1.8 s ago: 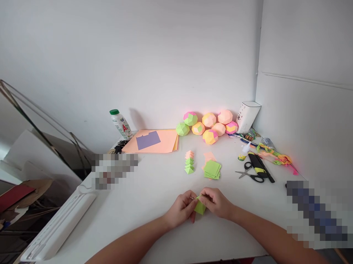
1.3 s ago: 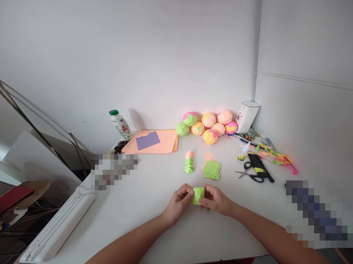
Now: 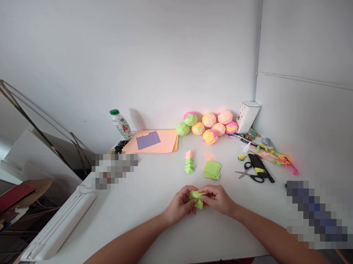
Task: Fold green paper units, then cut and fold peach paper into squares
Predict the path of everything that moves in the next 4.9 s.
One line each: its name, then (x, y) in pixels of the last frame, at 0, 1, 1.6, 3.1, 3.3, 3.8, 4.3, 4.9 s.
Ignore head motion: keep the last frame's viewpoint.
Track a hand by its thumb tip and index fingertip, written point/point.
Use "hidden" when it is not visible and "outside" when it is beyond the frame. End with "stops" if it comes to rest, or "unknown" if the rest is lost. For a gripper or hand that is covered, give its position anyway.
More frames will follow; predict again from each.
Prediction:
small green folded paper unit: (197, 198) (197, 199) (197, 199) (198, 197) (198, 198) (197, 198) (197, 199) (200, 205)
left hand: (199, 199)/(197, 192) (199, 199)/(198, 192) (198, 197)/(198, 193) (197, 197)/(202, 198) (197, 197)/(202, 198) (197, 197)/(199, 201) (197, 197)/(194, 203) (197, 198)/(190, 209)
right hand: (200, 197)/(197, 194) (200, 198)/(197, 196) (200, 197)/(197, 198) (199, 197)/(200, 199) (199, 197)/(200, 198) (199, 200)/(200, 202) (199, 200)/(200, 204) (202, 201)/(205, 205)

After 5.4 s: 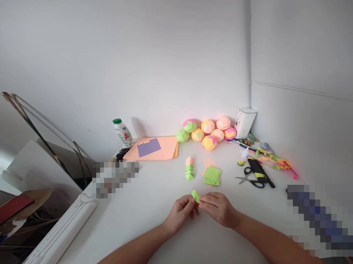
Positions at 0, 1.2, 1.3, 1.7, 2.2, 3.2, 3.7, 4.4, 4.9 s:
small green folded paper unit: (196, 197) (196, 197) (196, 199) (194, 202) (195, 205) (197, 206) (197, 206) (197, 204) (199, 203)
left hand: (196, 199)/(198, 209) (196, 198)/(195, 209) (197, 199)/(196, 210) (193, 194)/(194, 209) (195, 197)/(192, 208) (200, 205)/(204, 209) (203, 209)/(206, 210) (201, 206)/(196, 212) (201, 204)/(194, 211)
right hand: (204, 205)/(198, 208) (200, 202)/(201, 202) (199, 202)/(201, 202) (199, 205)/(199, 208) (203, 212)/(198, 208) (199, 207)/(201, 213) (198, 206)/(201, 205) (198, 204)/(201, 207) (201, 210)/(203, 210)

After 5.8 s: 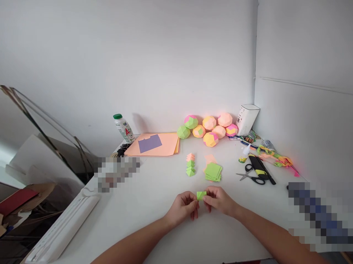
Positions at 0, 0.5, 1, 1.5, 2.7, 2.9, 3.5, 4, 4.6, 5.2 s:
left hand: (200, 200)/(197, 204) (200, 200)/(196, 203) (199, 196)/(196, 201) (198, 193)/(196, 200) (201, 199)/(203, 194) (201, 199)/(203, 196) (200, 199)/(203, 193) (201, 201)/(201, 189) (201, 204)/(202, 191) (201, 205)/(196, 205)
right hand: (202, 197)/(205, 201) (201, 197)/(205, 200) (202, 197)/(206, 200) (202, 200)/(205, 201) (203, 201)/(203, 207) (202, 200)/(205, 206) (201, 202)/(204, 202) (202, 200)/(206, 202) (207, 204)/(209, 204) (203, 205)/(207, 207)

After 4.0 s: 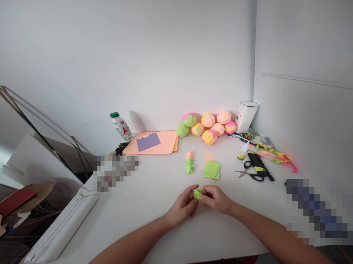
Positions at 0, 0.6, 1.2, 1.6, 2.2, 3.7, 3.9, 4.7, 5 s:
left hand: (200, 198)/(200, 187) (200, 201)/(201, 188) (200, 203)/(195, 203) (200, 202)/(197, 204) (201, 199)/(196, 200) (199, 198)/(202, 192) (198, 198)/(200, 189) (197, 201)/(200, 192) (195, 190)/(198, 189)
right hand: (200, 198)/(205, 200) (206, 202)/(208, 201) (202, 203)/(206, 205) (203, 202)/(207, 203) (199, 198)/(205, 202) (199, 197)/(203, 195) (200, 197)/(202, 189) (207, 200)/(198, 189) (202, 196)/(196, 199)

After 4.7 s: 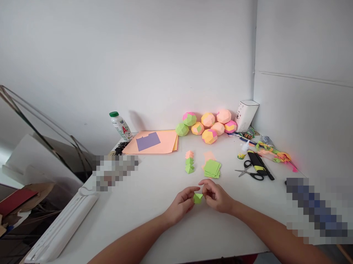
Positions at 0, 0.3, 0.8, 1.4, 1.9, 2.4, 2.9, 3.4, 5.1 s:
small green folded paper unit: (198, 198) (197, 197) (198, 192) (197, 192) (191, 179) (187, 173) stops
left hand: (197, 200)/(201, 191) (195, 189)/(199, 188) (196, 188)/(193, 193) (196, 187)/(194, 192) (197, 202)/(198, 190) (200, 203)/(198, 188) (197, 204)/(200, 187) (182, 182)/(186, 185) (160, 135)/(159, 134)
right hand: (207, 199)/(199, 188) (202, 195)/(196, 198) (201, 190)/(203, 191) (201, 191)/(203, 193) (194, 177)/(197, 180) (192, 171)/(193, 175) (189, 179)/(191, 185) (189, 180)/(193, 186) (188, 184)/(190, 188)

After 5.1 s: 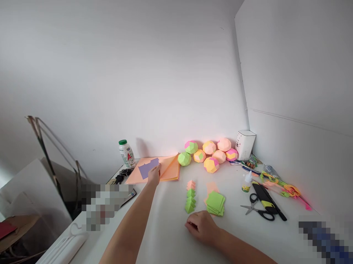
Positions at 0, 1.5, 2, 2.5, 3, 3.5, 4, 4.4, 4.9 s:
large peach paper sheet: (161, 166) hidden hidden (152, 150) outside outside outside outside outside
purple paper piece: (148, 168) hidden hidden hidden (138, 179) stops
right hand: (188, 223)/(190, 230) (188, 226)/(190, 231) (188, 226)/(190, 230) (188, 225)/(190, 231) outside/(226, 257) outside unknown

